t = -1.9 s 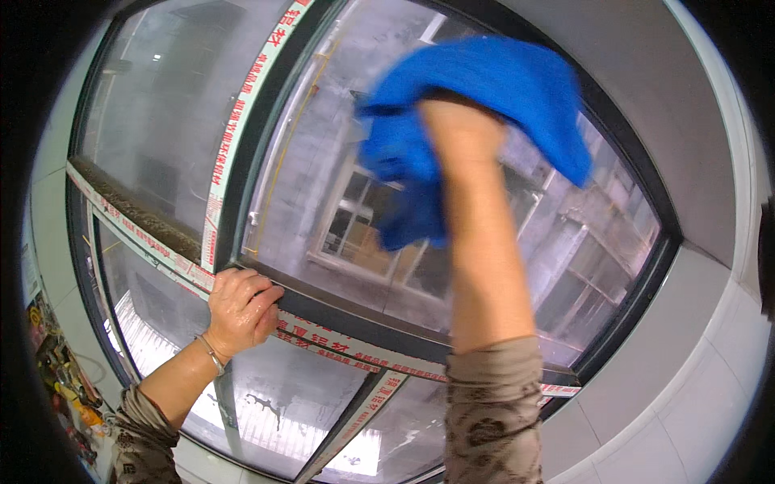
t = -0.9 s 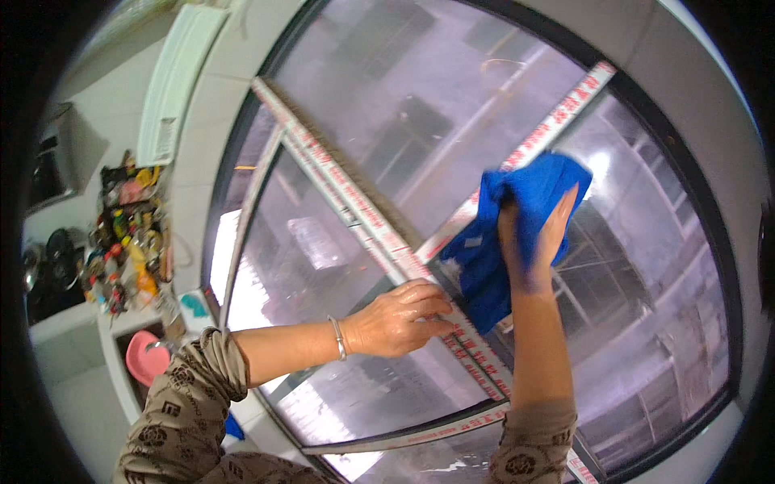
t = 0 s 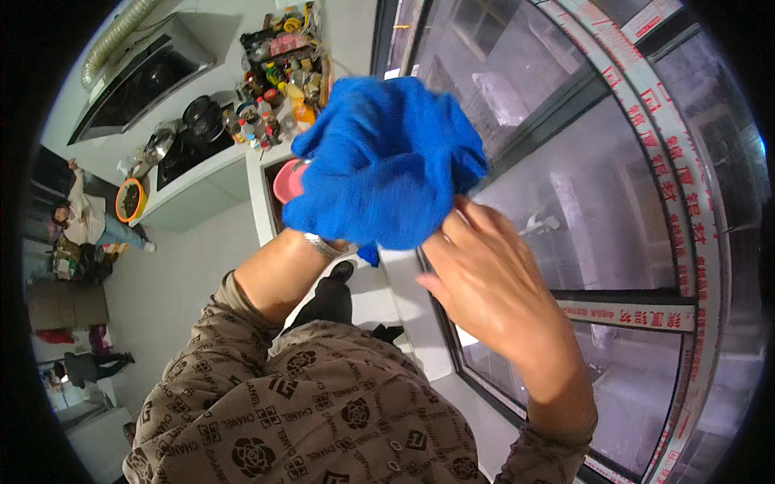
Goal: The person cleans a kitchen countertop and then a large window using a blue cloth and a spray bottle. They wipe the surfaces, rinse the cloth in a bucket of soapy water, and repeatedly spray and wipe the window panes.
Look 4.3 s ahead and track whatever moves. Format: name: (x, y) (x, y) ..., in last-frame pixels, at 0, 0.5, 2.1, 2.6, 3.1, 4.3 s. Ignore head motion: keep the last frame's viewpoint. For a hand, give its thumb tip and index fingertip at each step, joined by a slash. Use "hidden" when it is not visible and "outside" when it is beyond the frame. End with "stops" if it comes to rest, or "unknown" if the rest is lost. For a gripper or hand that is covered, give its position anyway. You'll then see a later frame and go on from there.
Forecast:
blue cleaning cloth: (381, 163) (688, 74) hidden hidden hidden hidden
right hand: (440, 258)/(444, 229) (682, 181)/(696, 182) (676, 163)/(694, 165) (649, 181)/(692, 177) (646, 184)/(692, 188) (651, 196)/(697, 205)

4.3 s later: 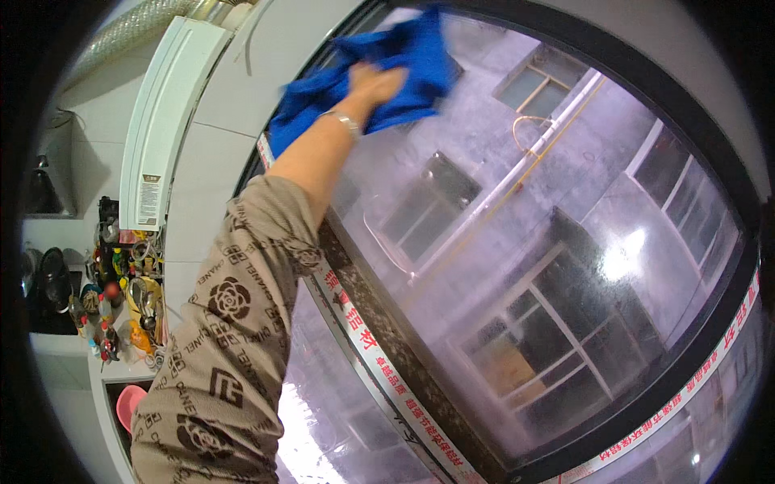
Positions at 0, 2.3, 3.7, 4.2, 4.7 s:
blue cleaning cloth: (369, 82) outside stops
left hand: (392, 74)/(382, 80) outside outside outside outside

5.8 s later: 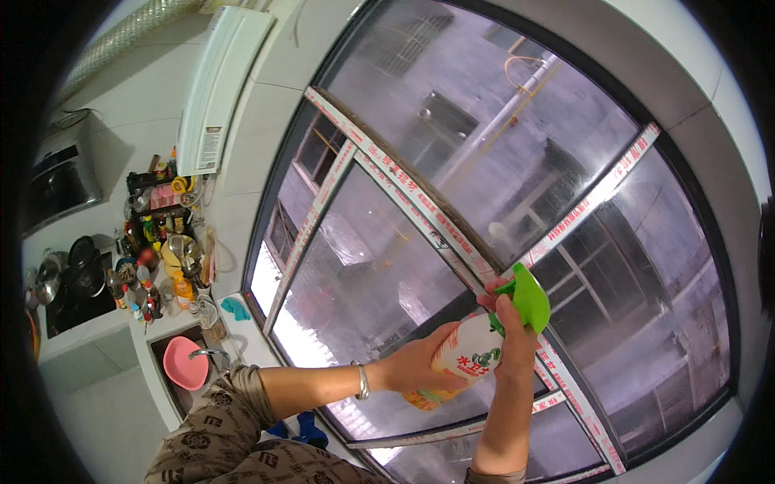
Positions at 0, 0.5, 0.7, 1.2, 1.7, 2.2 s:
spray bottle with green trigger head: (475, 344) (411, 221) (387, 178) (361, 156) (452, 376) (359, 455)
left hand: (463, 383)/(463, 326) (419, 240)/(408, 213) (386, 184)/(383, 171) (358, 167)/(358, 152) (386, 402)/(394, 358) (258, 439)/(253, 429)
right hand: (503, 292)/(500, 285) (421, 153)/(419, 157) (392, 114)/(393, 119) (379, 100)/(380, 103) (485, 340)/(490, 332) (348, 454)/(360, 438)

